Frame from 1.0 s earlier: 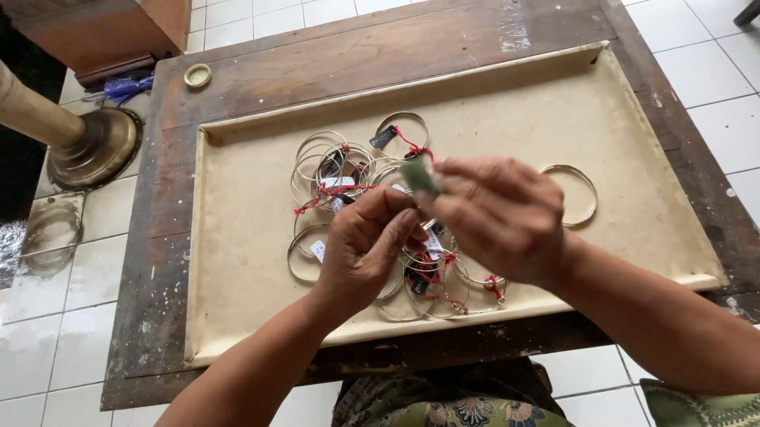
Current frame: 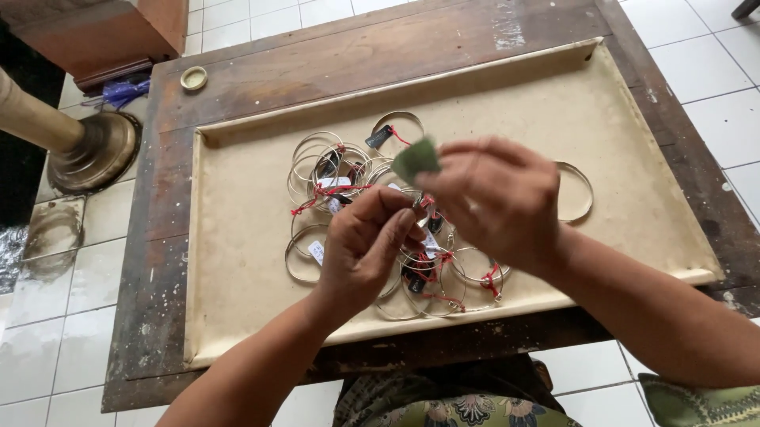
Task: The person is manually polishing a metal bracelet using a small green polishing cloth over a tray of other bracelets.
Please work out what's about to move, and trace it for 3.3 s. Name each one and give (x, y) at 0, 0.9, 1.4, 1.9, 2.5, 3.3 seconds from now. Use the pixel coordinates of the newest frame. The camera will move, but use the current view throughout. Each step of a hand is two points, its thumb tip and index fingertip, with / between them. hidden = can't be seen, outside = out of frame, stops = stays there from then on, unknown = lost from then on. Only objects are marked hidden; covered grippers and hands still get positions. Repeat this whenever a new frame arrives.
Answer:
small green polishing cloth: (416, 160) (417, 153) (418, 148) (422, 145) (420, 148) (411, 182)
left hand: (411, 218)/(418, 215) (414, 218)/(417, 226) (420, 223)/(426, 236) (420, 221)/(424, 238) (417, 226)/(428, 241) (404, 226)/(419, 232)
right hand: (415, 186)/(425, 184) (424, 170)/(426, 172) (430, 163)/(428, 159) (436, 162)/(434, 157) (429, 174)/(430, 162) (423, 216)/(414, 202)

